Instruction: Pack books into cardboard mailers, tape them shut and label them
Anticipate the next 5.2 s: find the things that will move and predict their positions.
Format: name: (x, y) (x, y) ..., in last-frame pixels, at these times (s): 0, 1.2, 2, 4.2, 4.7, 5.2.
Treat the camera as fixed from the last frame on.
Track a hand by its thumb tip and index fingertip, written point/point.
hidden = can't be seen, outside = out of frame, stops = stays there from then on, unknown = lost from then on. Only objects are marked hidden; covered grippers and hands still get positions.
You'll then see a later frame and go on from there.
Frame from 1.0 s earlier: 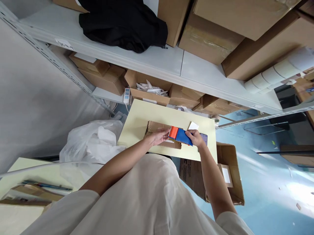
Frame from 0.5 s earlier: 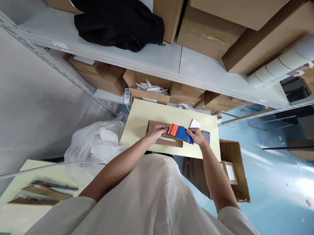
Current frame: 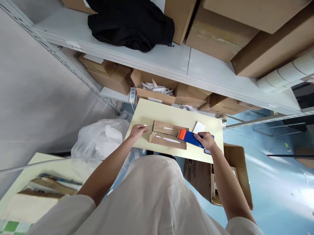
blue and orange tape dispenser: (190, 138) (205, 142) (201, 143) (193, 142) (196, 142) (201, 141)
flat cardboard mailer with white labels: (168, 135) (171, 135) (167, 132) (165, 128) (170, 125) (175, 126)
left hand: (149, 126)/(147, 129) (162, 146)/(168, 126) (180, 147)/(184, 130) (154, 124)/(150, 119) (176, 125)/(175, 114) (195, 125)/(192, 119)
right hand: (195, 135)/(202, 142) (204, 139)/(210, 145) (201, 141)/(206, 147) (178, 130)/(177, 127) (185, 149)/(189, 143) (200, 150)/(200, 151)

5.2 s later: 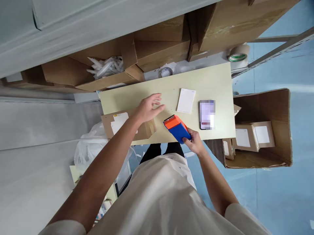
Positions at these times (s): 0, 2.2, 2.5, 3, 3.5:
blue and orange tape dispenser: (178, 129) (157, 140) (153, 112) (145, 111) (160, 146)
flat cardboard mailer with white labels: (128, 126) (126, 129) (125, 119) (117, 124) (122, 128)
left hand: (163, 107)/(160, 96) (136, 126)/(140, 113) (136, 104)/(131, 97) (136, 122)/(132, 100) (137, 121)/(130, 99)
right hand: (182, 138)/(184, 137) (163, 131)/(157, 133) (160, 102)/(155, 108) (152, 109)/(154, 102) (166, 150)/(166, 132)

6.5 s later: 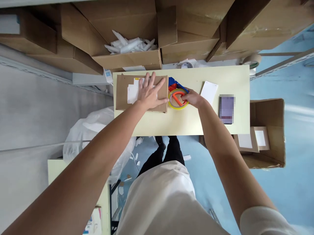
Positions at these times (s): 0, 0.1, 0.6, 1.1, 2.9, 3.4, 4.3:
blue and orange tape dispenser: (176, 94) (177, 94) (167, 129) (181, 140) outside stops
flat cardboard mailer with white labels: (142, 93) (141, 92) (143, 92) (143, 98) (151, 108) (159, 106) (156, 106)
left hand: (167, 102)/(163, 79) (169, 101)/(164, 77) (168, 101)/(163, 77) (149, 106)/(139, 85) (136, 127)/(133, 124) (139, 107)/(137, 110) (154, 108)/(154, 103)

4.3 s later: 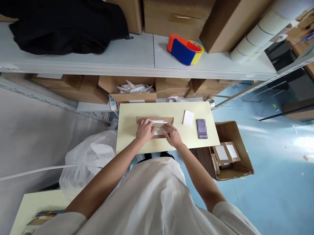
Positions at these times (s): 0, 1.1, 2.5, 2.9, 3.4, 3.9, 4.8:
white adhesive label: (188, 117) (189, 119) (193, 100) (185, 107) (183, 105) (191, 108) (164, 146)
left hand: (156, 128)/(155, 125) (183, 121)/(181, 119) (187, 111)/(190, 111) (192, 109)/(190, 113) (187, 101)/(185, 104) (188, 98)/(186, 104) (159, 158)/(160, 154)
right hand: (164, 131)/(162, 127) (191, 126)/(188, 128) (196, 111)/(193, 113) (192, 111)/(188, 114) (190, 116)/(189, 110) (195, 113)/(195, 103) (166, 156)/(161, 149)

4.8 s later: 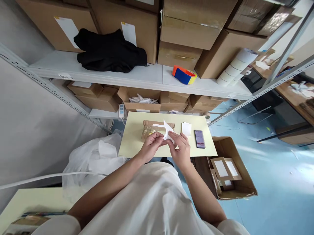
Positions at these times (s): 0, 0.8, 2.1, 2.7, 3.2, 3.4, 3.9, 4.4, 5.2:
white adhesive label: (168, 131) (158, 138) (172, 129) (167, 120) (166, 133) (165, 138) (159, 131) stops
left hand: (164, 138)/(163, 139) (164, 146)/(164, 149) (135, 94)/(136, 93) (162, 134)/(163, 128) (158, 131)/(157, 134) (157, 138)/(156, 140) (151, 131)/(143, 122) (152, 131)/(146, 119) (154, 147)/(156, 136)
right hand: (168, 140)/(165, 135) (166, 147)/(163, 145) (177, 138)/(177, 140) (164, 128)/(162, 130) (178, 128)/(177, 125) (174, 134)/(175, 137) (168, 130)/(170, 128) (167, 132)/(169, 128) (160, 144)/(162, 134)

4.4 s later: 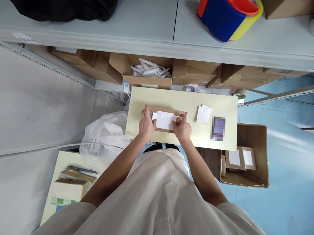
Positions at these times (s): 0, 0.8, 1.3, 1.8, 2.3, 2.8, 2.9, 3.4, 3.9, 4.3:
flat cardboard mailer with white labels: (166, 119) (166, 119) (166, 119) (167, 118) (194, 131) (237, 153) (248, 151) (250, 139) (250, 139) hidden
white adhesive label: (164, 121) (164, 120) (164, 120) (167, 118) (194, 133) (236, 153) (248, 151) (250, 138) (250, 138) hidden
left hand: (155, 120)/(147, 104) (156, 140)/(160, 127) (156, 128)/(157, 117) (148, 121)/(149, 121) (192, 139)/(186, 129) (268, 159)/(258, 150) (284, 159)/(272, 149) (236, 158)/(231, 152) (164, 152)/(162, 146) (116, 163)/(120, 158)
right hand: (175, 123)/(179, 116) (163, 138)/(168, 124) (166, 131)/(172, 121) (183, 127)/(183, 124) (216, 163)/(219, 156) unknown

